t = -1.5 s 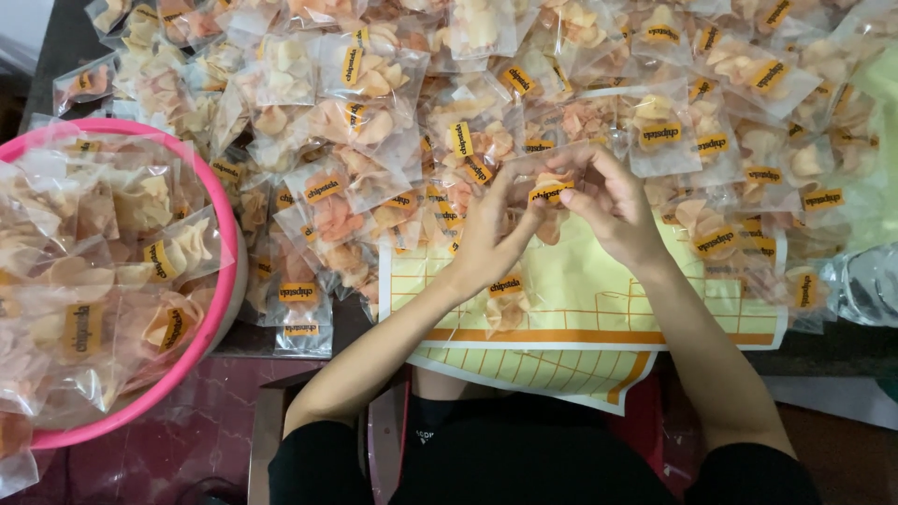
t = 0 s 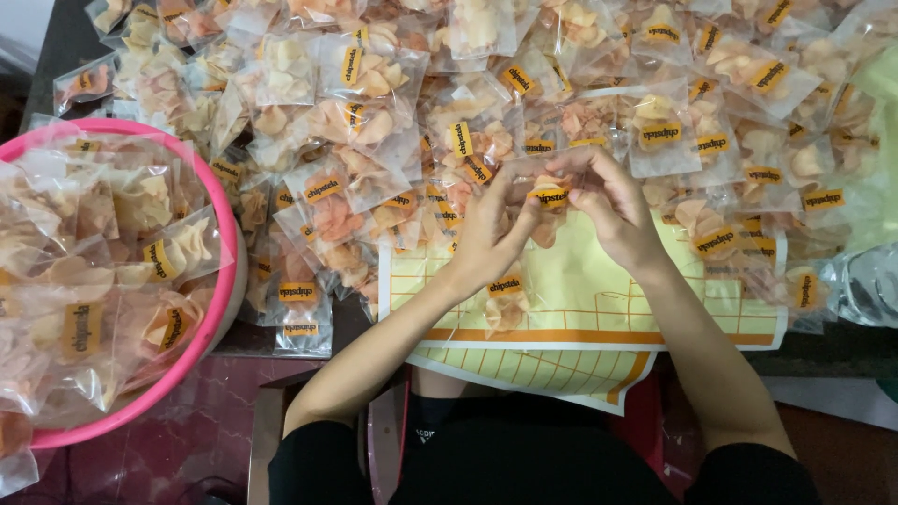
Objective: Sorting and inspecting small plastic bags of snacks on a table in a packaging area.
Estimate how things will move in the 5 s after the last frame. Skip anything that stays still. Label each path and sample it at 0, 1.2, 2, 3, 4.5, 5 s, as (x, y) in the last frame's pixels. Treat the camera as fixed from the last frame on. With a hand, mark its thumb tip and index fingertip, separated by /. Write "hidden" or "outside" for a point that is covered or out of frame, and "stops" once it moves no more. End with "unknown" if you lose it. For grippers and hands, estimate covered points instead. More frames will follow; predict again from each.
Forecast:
small clear snack bag with orange label: (547, 201) (547, 203) (551, 204) (609, 364) outside outside
left hand: (539, 198)/(555, 169) (549, 205)/(551, 173) (524, 188)/(547, 172) (612, 371)/(615, 346) outside outside
right hand: (570, 185)/(550, 167) (550, 195)/(547, 168) (547, 208)/(558, 173) (610, 361)/(626, 325) outside outside

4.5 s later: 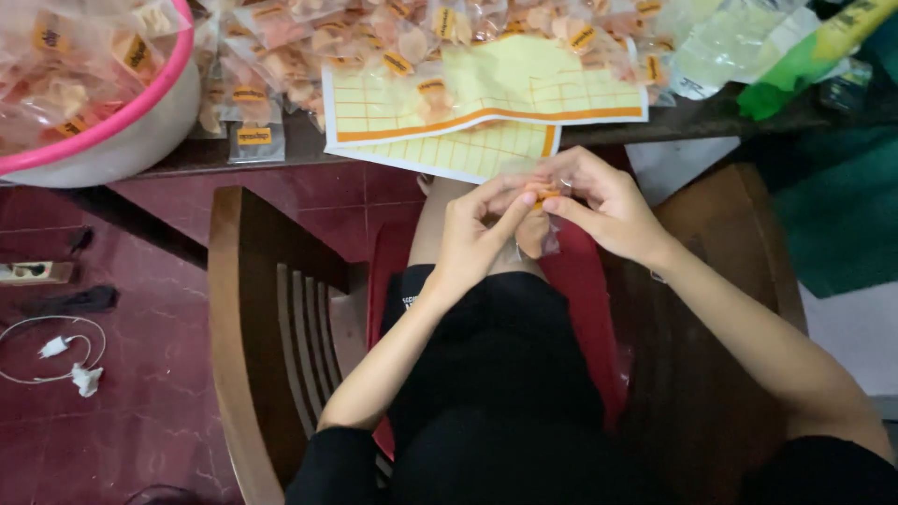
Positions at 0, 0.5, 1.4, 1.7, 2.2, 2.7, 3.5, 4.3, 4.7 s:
small clear snack bag with orange label: (542, 210) (566, 245) (556, 256) (554, 260) (564, 270) (566, 275) (571, 285) stops
left hand: (541, 191)/(547, 179) (572, 225)/(586, 216) (560, 246)/(575, 234) (564, 249)/(576, 235) (578, 264)/(590, 237) (574, 277)/(591, 242) (585, 287)/(596, 257) (577, 284)/(597, 258) (587, 281)/(596, 255)
right hand: (543, 202)/(540, 170) (584, 231)/(579, 202) (575, 254)/(566, 222) (574, 254)/(563, 224) (573, 268)/(567, 227) (576, 270)/(569, 235) (582, 285)/(577, 250) stops

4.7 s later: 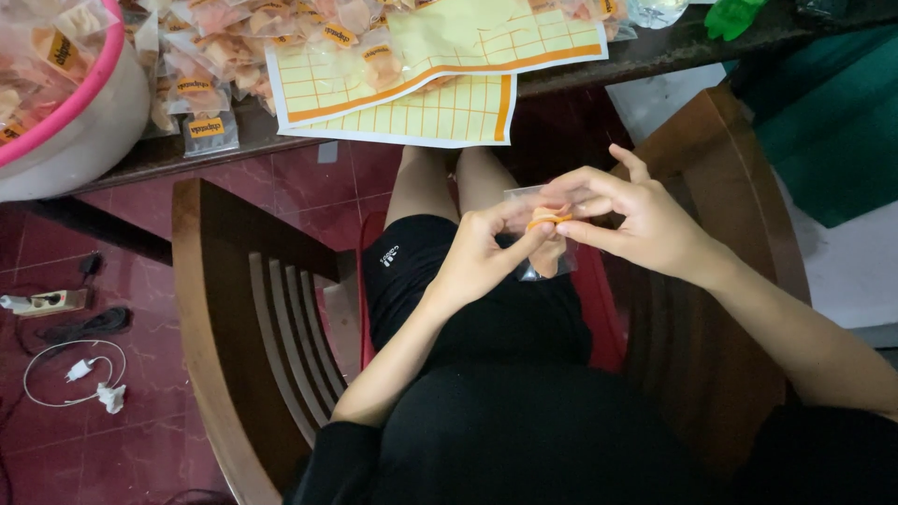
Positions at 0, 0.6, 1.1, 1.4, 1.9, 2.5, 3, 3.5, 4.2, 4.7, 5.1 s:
left hand: (560, 224)/(568, 196) (557, 216)/(572, 200) (564, 238)/(571, 204) (564, 231)/(570, 203) (560, 220)/(570, 207) (560, 214)/(573, 206) (562, 217)/(572, 206) (547, 231)/(567, 212) (546, 227)/(565, 204) (542, 223)/(563, 201) (546, 216)/(565, 209)
right hand: (557, 229)/(542, 196) (555, 228)/(545, 197) (559, 221)/(545, 199) (563, 211)/(541, 197) (565, 218)/(546, 198) (558, 234)/(553, 196) (556, 230)/(548, 197) (563, 227)/(546, 198) (560, 225)/(538, 203) (566, 221)/(544, 199) (551, 238)/(541, 199)

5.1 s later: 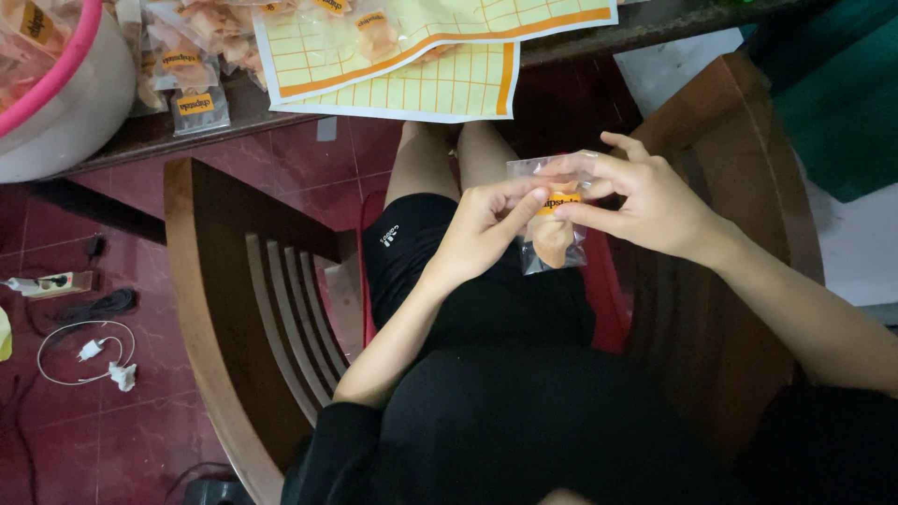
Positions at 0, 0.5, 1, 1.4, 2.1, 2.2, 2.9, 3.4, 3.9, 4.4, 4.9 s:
left hand: (548, 193)/(568, 185) (538, 175)/(565, 203) (551, 195)/(571, 184) (528, 178)/(556, 199) (551, 213)/(570, 172) (551, 214)/(572, 174) (556, 210)/(579, 167) (549, 204)/(576, 176) (552, 209)/(566, 192) (562, 204)/(572, 181) (562, 198)/(565, 204)
right hand: (553, 217)/(543, 175) (567, 193)/(537, 169) (570, 194)/(540, 169) (572, 205)/(545, 168) (570, 206)/(539, 163) (573, 202)/(540, 163) (575, 205)/(542, 164) (563, 208)/(538, 170) (556, 208)/(536, 176) (558, 203)/(534, 171) (547, 218)/(538, 176)

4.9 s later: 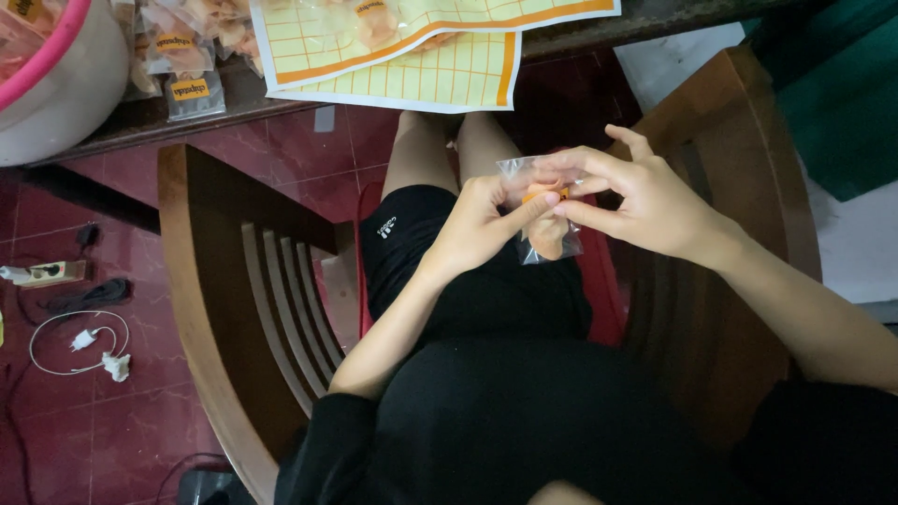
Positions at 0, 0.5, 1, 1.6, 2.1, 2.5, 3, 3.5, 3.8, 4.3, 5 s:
left hand: (565, 190)/(568, 196) (549, 185)/(563, 200) (556, 199)/(574, 188) (548, 204)/(566, 193) (546, 199)/(575, 182) (559, 198)/(578, 176) (549, 196)/(582, 166) (546, 201)/(581, 166) (551, 205)/(578, 163) (552, 186)/(578, 179) (561, 194)/(586, 169)
right hand: (549, 211)/(541, 168) (555, 212)/(547, 172) (564, 197)/(543, 169) (570, 192)/(541, 169) (561, 205)/(541, 169) (560, 201)/(536, 163) (567, 198)/(539, 161) (567, 199)/(539, 163) (557, 202)/(537, 158) stops

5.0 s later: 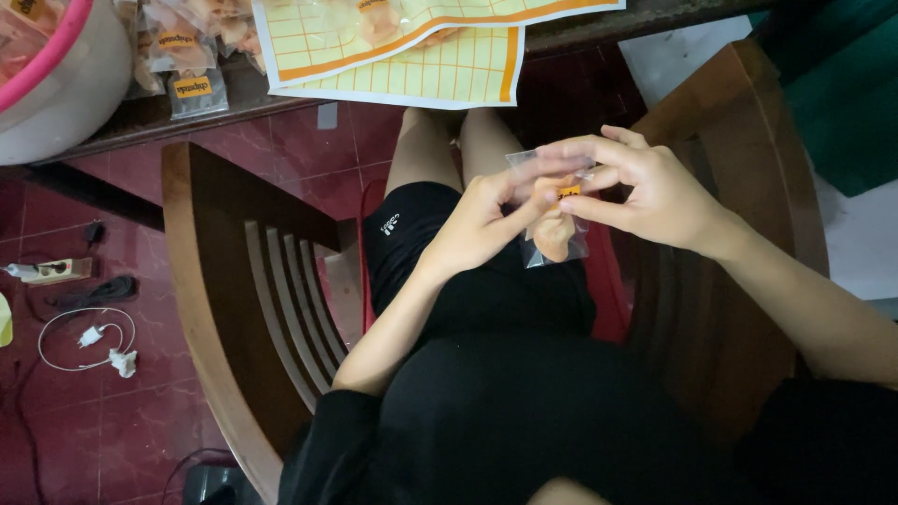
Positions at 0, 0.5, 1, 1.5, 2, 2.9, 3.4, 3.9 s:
small clear snack bag with orange label: (551, 205) (549, 207) (547, 206) (547, 207) (544, 203) (521, 114) (499, 22) outside
left hand: (565, 189)/(591, 163) (538, 205)/(562, 193) (563, 208)/(583, 161) (541, 200)/(584, 165) (545, 196)/(582, 160) (521, 70)/(534, 105) outside/(494, 14) outside
right hand: (560, 203)/(544, 157) (561, 207)/(539, 160) (559, 211)/(537, 155) (575, 199)/(543, 153) (569, 198)/(541, 153) (537, 102)/(521, 79) (509, 40)/outside outside

